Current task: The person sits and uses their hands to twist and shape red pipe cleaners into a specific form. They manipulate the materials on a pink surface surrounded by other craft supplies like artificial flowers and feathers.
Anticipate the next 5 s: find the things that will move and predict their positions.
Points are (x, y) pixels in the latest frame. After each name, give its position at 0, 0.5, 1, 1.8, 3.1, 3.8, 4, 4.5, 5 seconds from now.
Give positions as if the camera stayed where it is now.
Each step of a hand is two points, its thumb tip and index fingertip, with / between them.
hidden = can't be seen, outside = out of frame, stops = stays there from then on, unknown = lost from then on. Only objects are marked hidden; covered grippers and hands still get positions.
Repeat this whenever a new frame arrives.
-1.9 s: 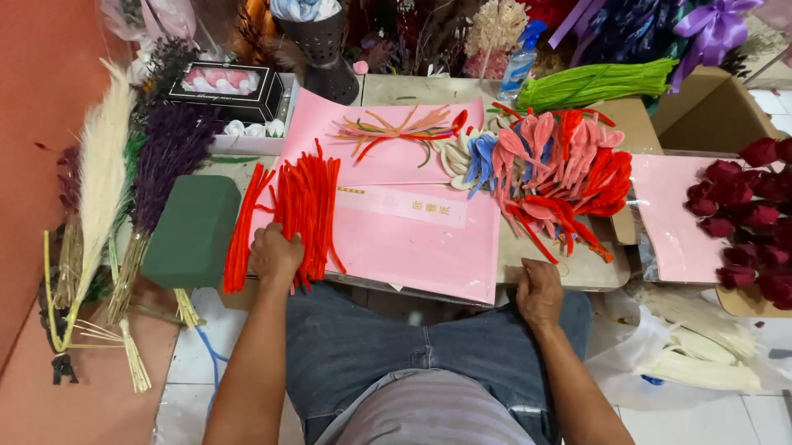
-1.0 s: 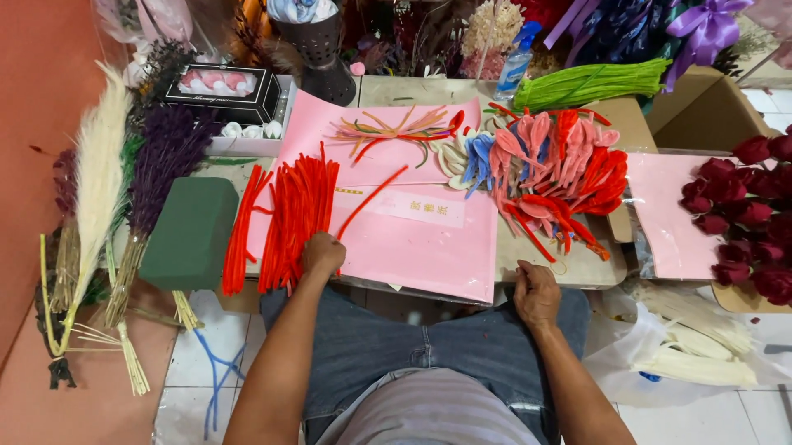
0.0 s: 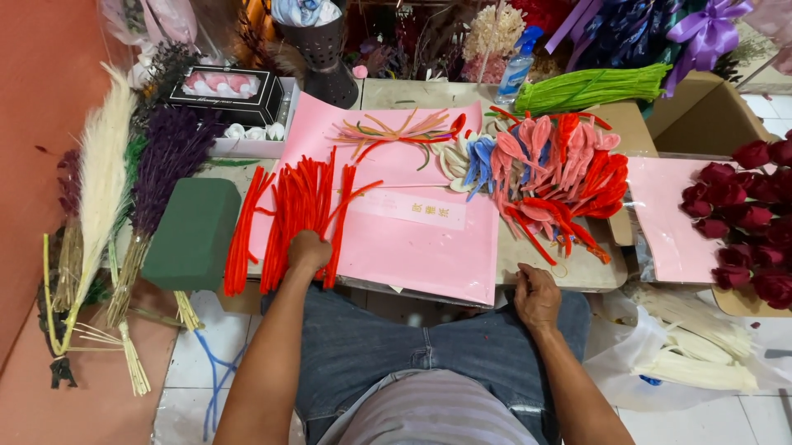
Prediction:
red pipe cleaner: hidden hidden hidden (328, 206) (328, 191) (395, 230) (395, 230) (459, 238) (457, 249)
red pipe cleaner: hidden hidden hidden hidden (339, 202) (386, 230) (406, 230) (464, 239) (463, 248)
left hand: (325, 245)/(320, 245) (330, 258)/(325, 262) (328, 240)/(317, 236) (339, 252)/(337, 248) (319, 228)/(314, 225) (394, 242)/(406, 241) (396, 248)/(411, 248) (412, 283)/(415, 275) (431, 285)/(440, 283)
right hand: (521, 271)/(518, 265) (521, 273)/(518, 266) (520, 272)/(517, 265) (519, 272)/(517, 266) (520, 275)/(516, 269) (402, 311)/(403, 303) (400, 319)/(405, 312) (456, 246)/(446, 249) (453, 252)/(443, 255)

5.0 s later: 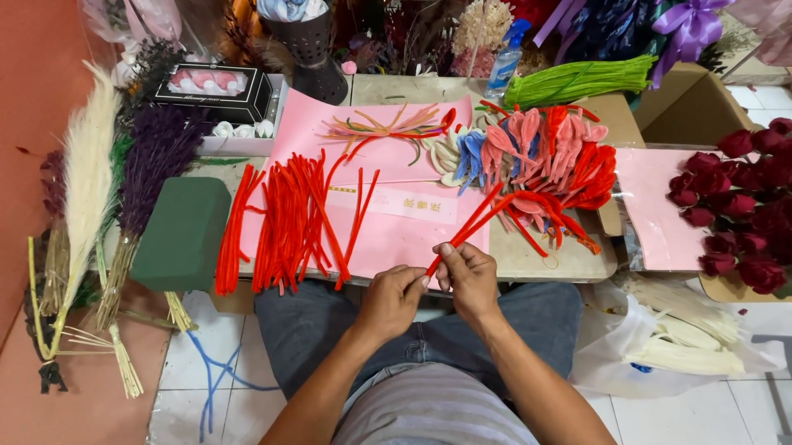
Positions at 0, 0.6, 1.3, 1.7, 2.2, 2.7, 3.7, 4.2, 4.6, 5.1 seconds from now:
red pipe cleaner: (450, 244) (425, 270) (428, 270) (430, 250) (430, 259) (420, 288) (434, 301) (431, 298) (430, 299) (423, 267)
red pipe cleaner: (457, 242) (425, 270) (428, 270) (430, 250) (438, 267) (422, 288) (437, 303) (434, 297) (435, 298) (423, 267)
left hand: (425, 279)/(434, 277) (415, 270)/(410, 275) (416, 271)/(411, 276) (419, 252)/(424, 252) (424, 257)/(433, 266) (418, 277)/(427, 284) (412, 273)/(409, 291) (414, 265)/(411, 280) (412, 261)/(415, 277) (417, 254)/(412, 264)
right hand: (447, 246)/(437, 250) (438, 277)/(430, 274) (442, 277)/(436, 276) (442, 260)/(436, 262) (433, 241)/(432, 246) (415, 246)/(409, 246) (421, 274)/(418, 290) (413, 279)/(417, 281) (417, 280)/(421, 284) (417, 275)/(407, 249)

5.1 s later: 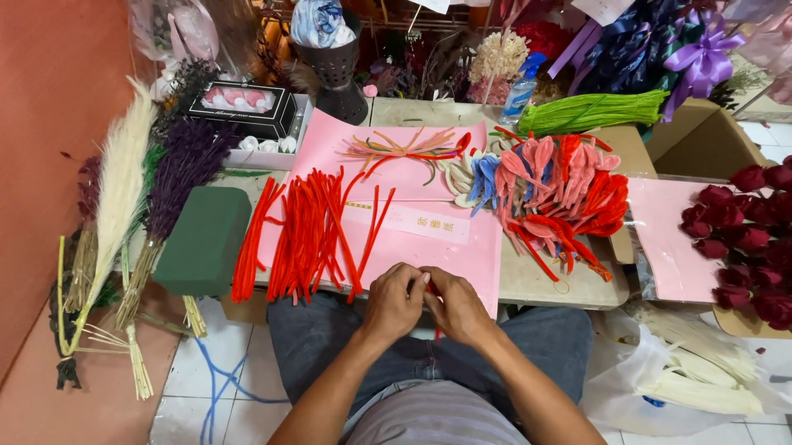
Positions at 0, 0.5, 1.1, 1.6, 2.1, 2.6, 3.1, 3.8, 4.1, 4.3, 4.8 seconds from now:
red pipe cleaner: (432, 288) (421, 294) (426, 339) (414, 323) (414, 293) (422, 304) (390, 270) (421, 292) (422, 292) (422, 295) (427, 287)
red pipe cleaner: (432, 288) (421, 294) (426, 339) (414, 323) (414, 293) (424, 304) (469, 316) (448, 308) stops
left hand: (426, 275)/(422, 284) (413, 289)/(410, 298) (419, 335)/(408, 341) (386, 307)/(368, 317) (408, 289)/(409, 287) (413, 296)/(413, 295) (386, 270)/(389, 271) (424, 297)/(427, 294) (418, 299)/(425, 298) (415, 298)/(423, 294) (424, 301)/(431, 306)
right hand: (426, 296)/(417, 270) (429, 298)/(432, 308) (431, 343)/(431, 353) (446, 338)/(446, 355) (422, 322)/(418, 308) (419, 293)/(421, 291) (446, 294)/(442, 293) (424, 278)/(423, 277) (423, 280)/(423, 278) (432, 275)/(430, 275) (435, 269)/(434, 272)

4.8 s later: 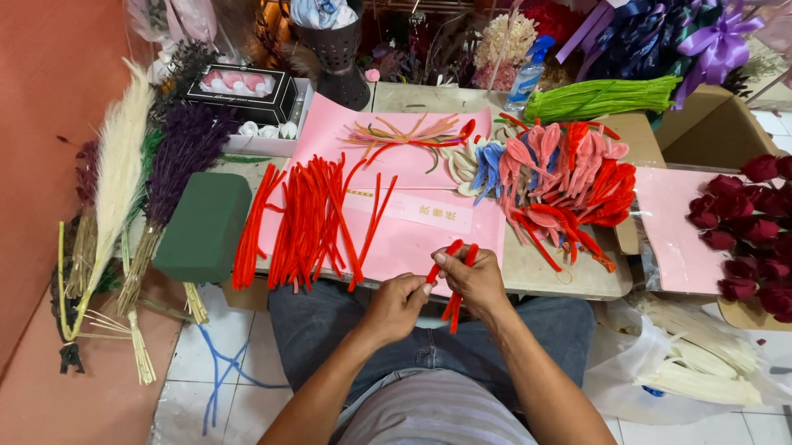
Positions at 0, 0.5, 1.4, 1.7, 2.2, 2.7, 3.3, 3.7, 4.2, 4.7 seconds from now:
red pipe cleaner: (432, 274) (426, 297) (431, 276) (427, 276) (431, 284) (435, 276) (435, 271) (439, 297) (435, 298) (441, 310)
red pipe cleaner: (458, 294) (496, 297) (458, 296) (453, 300) (455, 303) (454, 306) (459, 299) hidden hidden hidden
left hand: (429, 289)/(436, 294) (410, 290)/(410, 291) (432, 281)/(438, 274) (429, 280)/(437, 274) (432, 285)/(439, 279) (434, 285)/(439, 285) (432, 298)/(431, 307) (427, 296)/(426, 297) (424, 293)/(423, 297) (431, 309)/(415, 316)
right hand: (440, 256)/(440, 259) (435, 295)/(424, 286) (443, 260)/(443, 264) (436, 264)/(436, 269) (439, 262)/(444, 273) (443, 264)/(442, 274) (432, 276)/(430, 279) (434, 304)/(441, 313) (429, 314)/(431, 296) (441, 320)/(448, 329)

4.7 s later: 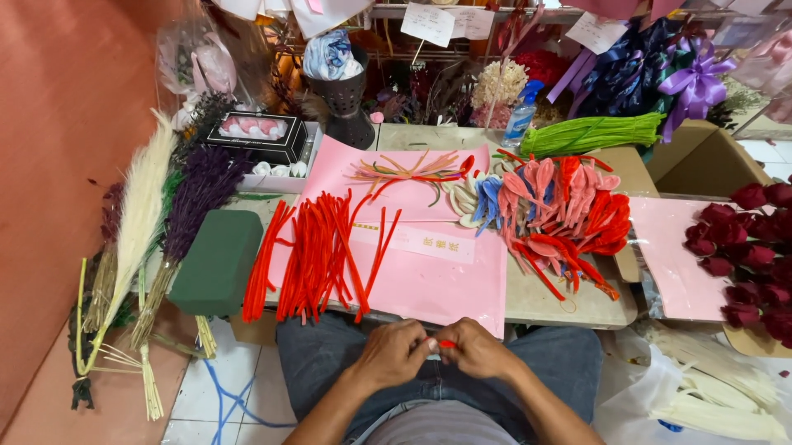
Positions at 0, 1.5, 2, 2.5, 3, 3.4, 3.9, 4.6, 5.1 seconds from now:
red pipe cleaner: (441, 344) (410, 327) (412, 330) (393, 308) (396, 315) (398, 321) (390, 326) (405, 319) (396, 316)
red pipe cleaner: hidden (424, 301) (432, 308) (420, 304) (426, 323) (424, 304) (418, 291) (435, 289) (421, 294)
left hand: (430, 343)/(415, 350) (425, 318)/(434, 321) (431, 323)/(434, 334) (414, 297)/(418, 302) (419, 330)/(419, 327) (408, 321)/(409, 319) (413, 307)/(414, 306) (425, 318)/(427, 315) (409, 314)/(411, 311)
right hand: (441, 353)/(448, 362) (435, 298)/(427, 283) (430, 306)/(427, 305) (427, 315)/(420, 309) (437, 330)/(435, 332) (441, 311)/(438, 281) (432, 300)/(426, 294) (424, 297)/(425, 304) (438, 321)/(437, 313)

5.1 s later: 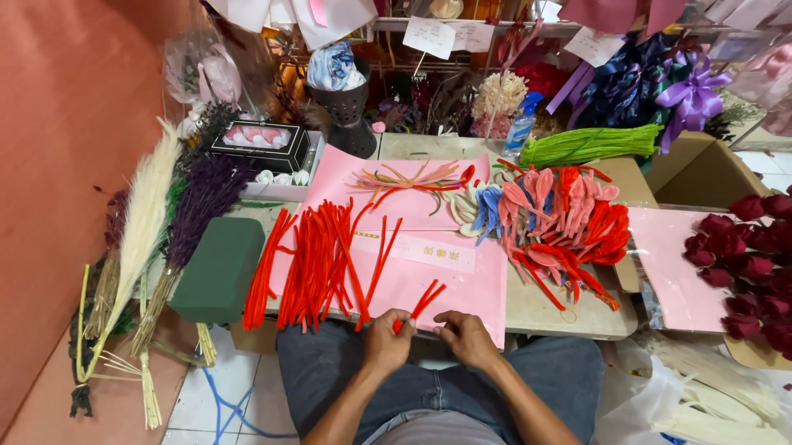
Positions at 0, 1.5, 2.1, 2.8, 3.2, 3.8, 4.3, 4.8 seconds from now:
red pipe cleaner: (422, 304) hidden (429, 336) (436, 322) (433, 323) (436, 314) (433, 320) (434, 328)
left hand: (410, 324)/(413, 321) (415, 337)/(415, 340) (421, 335)/(417, 342) (433, 328)/(432, 327) (428, 328)/(429, 330) (423, 321)/(430, 325) (423, 330)/(427, 322) (431, 326)/(433, 330)
right hand: (440, 331)/(438, 323) (430, 340)/(431, 340) (440, 344)/(439, 346) (443, 302)/(442, 307) (441, 309)/(436, 310) (444, 306)/(434, 303) (440, 322)/(436, 322) (436, 310)/(434, 312)

